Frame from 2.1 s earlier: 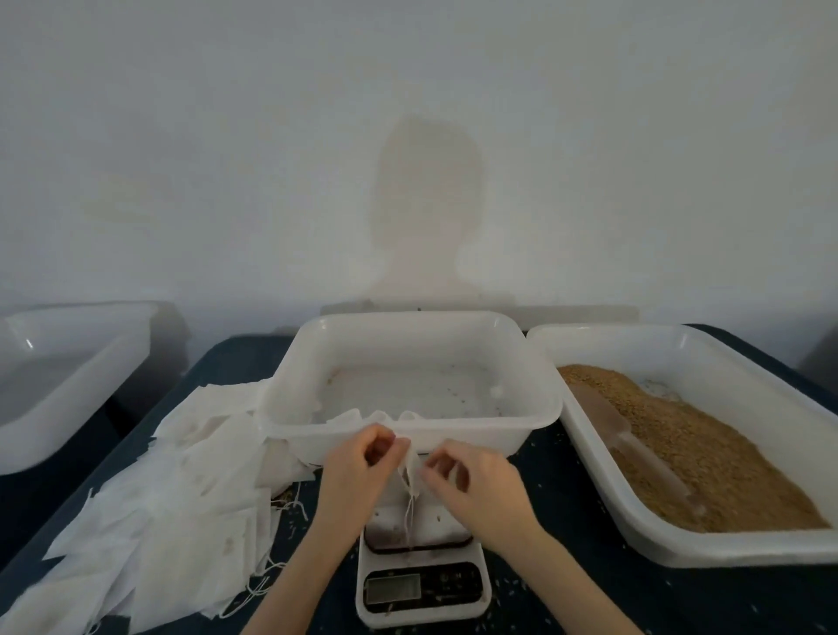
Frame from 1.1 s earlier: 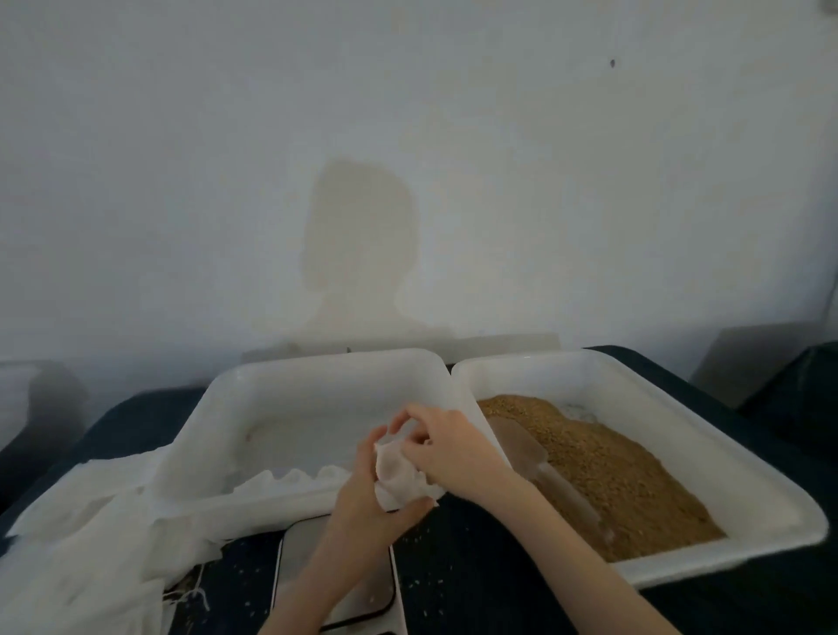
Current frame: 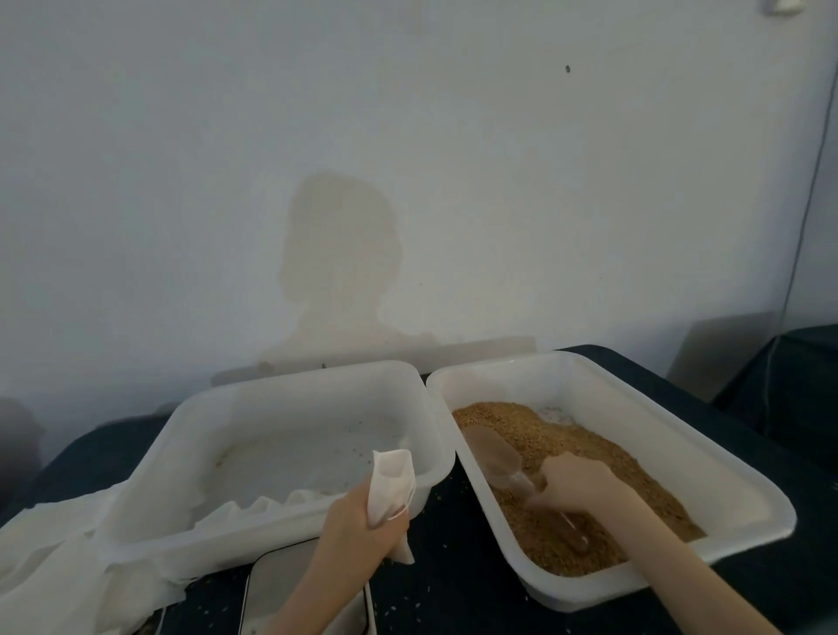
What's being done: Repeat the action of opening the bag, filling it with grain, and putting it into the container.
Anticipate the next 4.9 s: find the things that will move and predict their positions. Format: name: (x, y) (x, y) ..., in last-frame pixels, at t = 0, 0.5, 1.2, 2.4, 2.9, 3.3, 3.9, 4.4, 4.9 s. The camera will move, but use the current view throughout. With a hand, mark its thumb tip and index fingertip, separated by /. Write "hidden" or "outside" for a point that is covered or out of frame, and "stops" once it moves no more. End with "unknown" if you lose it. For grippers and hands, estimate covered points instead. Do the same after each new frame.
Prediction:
clear plastic scoop: (516, 478) (538, 451) (514, 432) (413, 469) (399, 490) (377, 450) (413, 433) (509, 463) (509, 485)
white drawstring filter bag: (392, 495) (387, 503) (391, 494) (293, 529) (312, 544) (325, 531) (325, 511) (333, 562) (316, 565)
left hand: (400, 507)/(399, 502) (392, 519)/(388, 501) (394, 504)/(392, 508) (315, 540)/(302, 523) (348, 553)/(322, 506) (356, 519)/(326, 485) (339, 496)/(328, 490) (332, 553)/(352, 542) (287, 555)/(307, 537)
right hand: (524, 500)/(559, 502) (546, 451)/(559, 451) (533, 433)/(546, 452) (454, 470)/(430, 462) (449, 481)/(425, 492) (416, 431)/(391, 421) (455, 418)/(429, 403) (527, 465)/(528, 483) (376, 483)/(374, 482)

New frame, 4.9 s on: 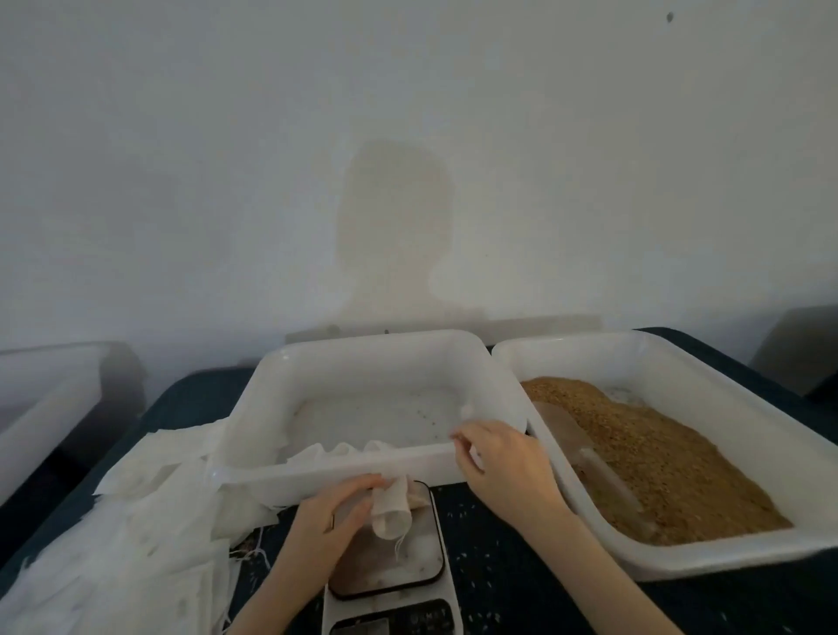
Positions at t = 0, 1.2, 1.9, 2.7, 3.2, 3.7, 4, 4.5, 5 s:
white drawstring filter bag: (395, 508) (375, 519) (383, 419) (399, 445) hidden hidden hidden hidden hidden
white drawstring filter bag: hidden outside outside outside (147, 613) (256, 535) (320, 491) (345, 438) (320, 467)
left hand: (370, 496)/(388, 482) (290, 513)/(308, 519) (294, 512)/(311, 521) (289, 509)/(299, 518) (176, 600)/(178, 611) (275, 489)/(266, 513) (347, 475)/(343, 482) (361, 446)/(348, 428) (386, 464)/(383, 449)
right hand: (453, 441)/(450, 439) (412, 505)/(389, 478) (393, 389)/(381, 392) (384, 419)/(374, 433) (316, 483)/(303, 498) (282, 496)/(275, 521) (332, 467)/(327, 488) (371, 459)/(369, 466) (391, 481)/(385, 508)

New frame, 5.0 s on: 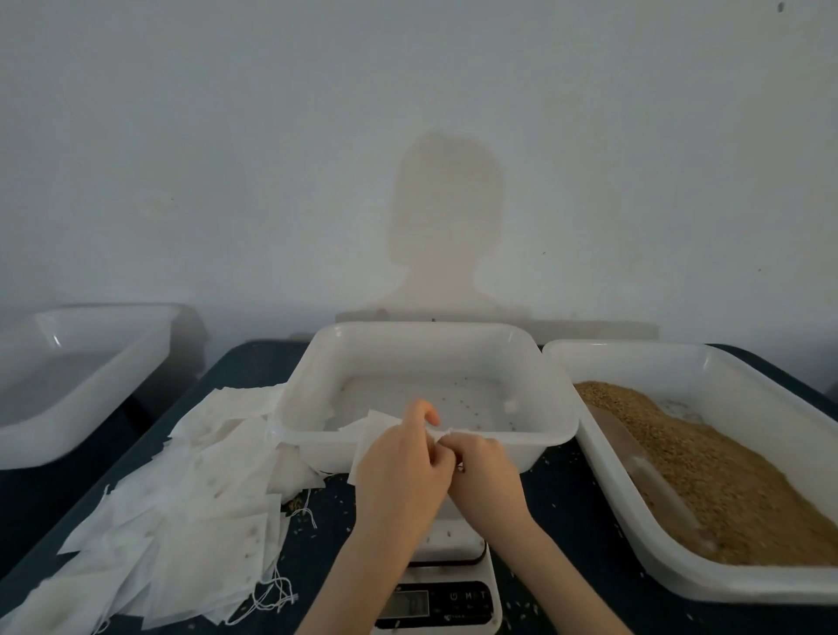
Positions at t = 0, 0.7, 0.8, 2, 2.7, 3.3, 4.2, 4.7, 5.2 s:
clear plastic scoop: (636, 463) (636, 463) (636, 463) (636, 422) (651, 400) (657, 405) (567, 430) (549, 442) (549, 443)
white drawstring filter bag: (382, 435) (475, 457) (490, 453) (539, 474) (509, 448) (515, 461) (444, 430) (460, 438) (456, 444)
left hand: (441, 442)/(442, 427) (499, 484)/(488, 449) (507, 481)/(496, 451) (536, 492)/(521, 483) (508, 475)/(504, 457) (515, 485)/(510, 470) (452, 449)/(440, 428) (478, 459)/(463, 412) (480, 460)/(477, 415)
right hand: (442, 460)/(437, 484) (485, 453)/(475, 450) (510, 438)/(498, 442) (640, 419)/(654, 437) (659, 410)/(660, 422) (667, 407)/(674, 425) (601, 440)/(583, 425) (589, 450)/(565, 441) (586, 450)/(557, 437)

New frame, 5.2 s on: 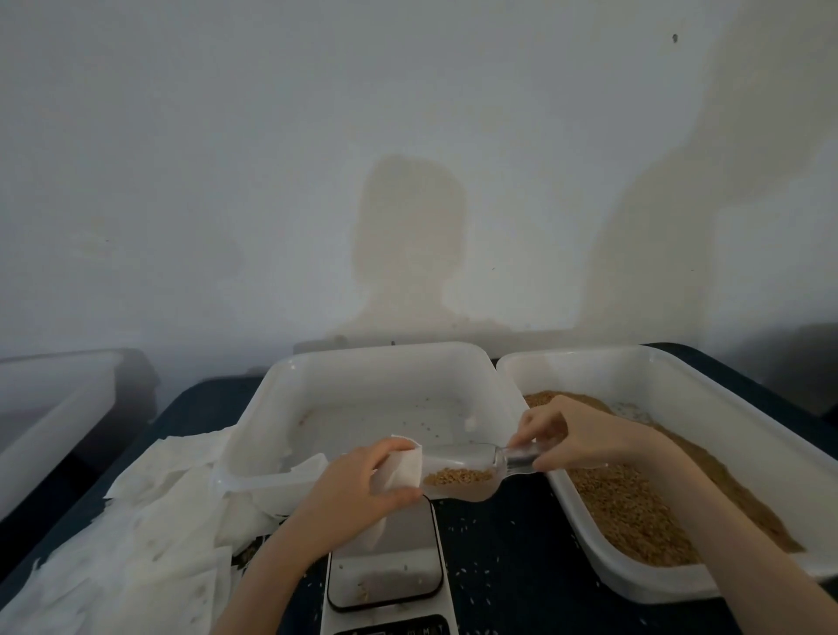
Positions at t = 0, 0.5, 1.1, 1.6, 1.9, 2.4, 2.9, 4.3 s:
clear plastic scoop: (492, 465) (481, 447) (483, 411) (532, 424) (624, 424) (619, 441) (628, 417) (527, 436)
white drawstring filter bag: (397, 478) (404, 482) (422, 488) (426, 484) (441, 485) (447, 488) (442, 489) (433, 481)
left hand: (426, 490)/(422, 443) (437, 498)/(416, 447) (455, 495)/(423, 449) (448, 480)/(432, 447) (462, 478)/(448, 448) (465, 482)/(457, 451) (459, 481)/(451, 452) (452, 467)/(445, 442)
right hand: (528, 468)/(500, 458) (510, 434)/(483, 416) (524, 395)/(497, 409) (580, 422)/(556, 407) (661, 431)/(639, 414) (651, 432)/(635, 427) (667, 424)/(641, 408) (560, 425)/(529, 412)

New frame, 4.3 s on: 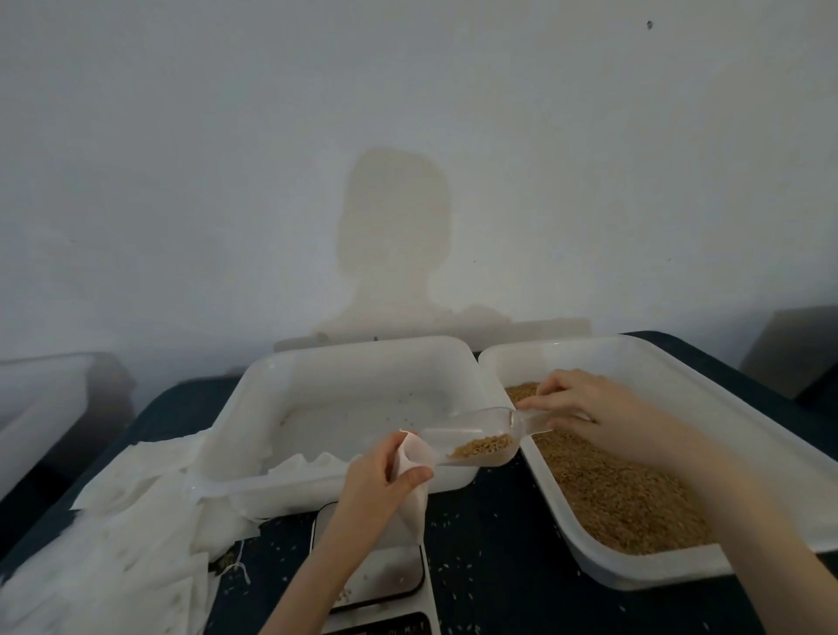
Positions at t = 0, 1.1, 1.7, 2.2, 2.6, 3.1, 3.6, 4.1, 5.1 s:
clear plastic scoop: (505, 429) (499, 403) (570, 438) (567, 458) stops
white drawstring filter bag: (414, 478) (411, 477) (414, 512) (382, 521) (374, 526) (374, 526) (374, 526) (374, 526) (397, 431)
left hand: (431, 463)/(424, 438) (423, 451)/(421, 440) (417, 561)/(423, 521) (371, 514)/(385, 496) (301, 519)/(314, 508) (271, 527)/(289, 525) (275, 530)/(293, 528) stops
right hand: (539, 417)/(507, 405) (558, 385)/(507, 366) (595, 439)/(596, 448) (449, 437)/(447, 451) (442, 494)/(446, 515) (457, 499)/(447, 513) (455, 501)/(445, 515) (413, 494)/(401, 491) (401, 415)/(388, 413)

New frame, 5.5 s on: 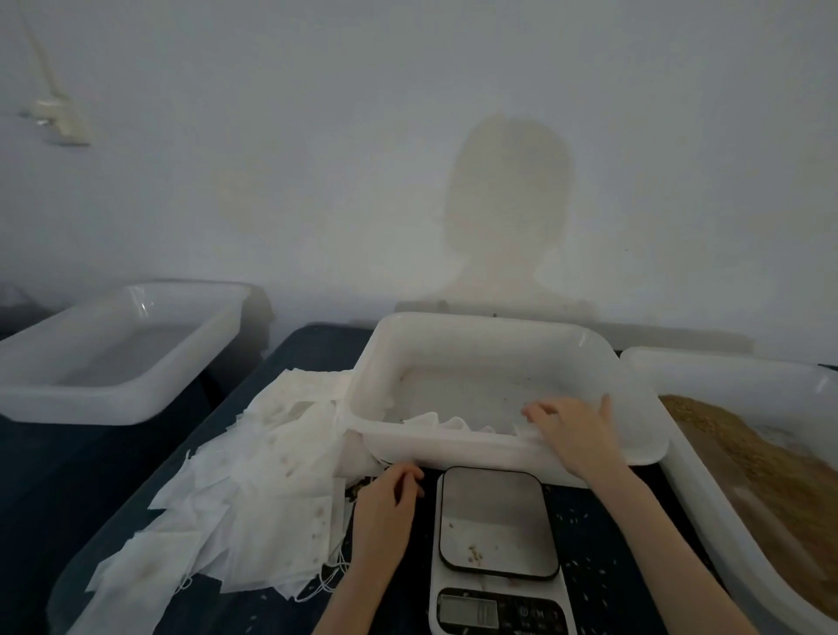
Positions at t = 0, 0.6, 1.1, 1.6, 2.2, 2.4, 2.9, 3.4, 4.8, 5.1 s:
white drawstring filter bag: (279, 538) (294, 522) (305, 523) (447, 458) (516, 452) (528, 453) (532, 443) hidden (538, 481) (554, 447)
left hand: (411, 474)/(427, 479) (335, 513)/(322, 524) (310, 505)/(312, 520) (463, 448)/(459, 461) (532, 451)/(539, 462) (518, 444)/(522, 453) (530, 433)/(523, 446) (544, 514)/(549, 468) (553, 506)/(551, 478) (563, 472)/(561, 451)
right hand: (534, 406)/(524, 417) (576, 479)/(565, 494) (573, 488)/(562, 505) (517, 455)/(508, 473) (535, 443)/(525, 467) (550, 440)/(553, 466) (548, 456)/(524, 452) (542, 476)/(543, 502) (601, 454)/(591, 462) (740, 458)/(762, 483)

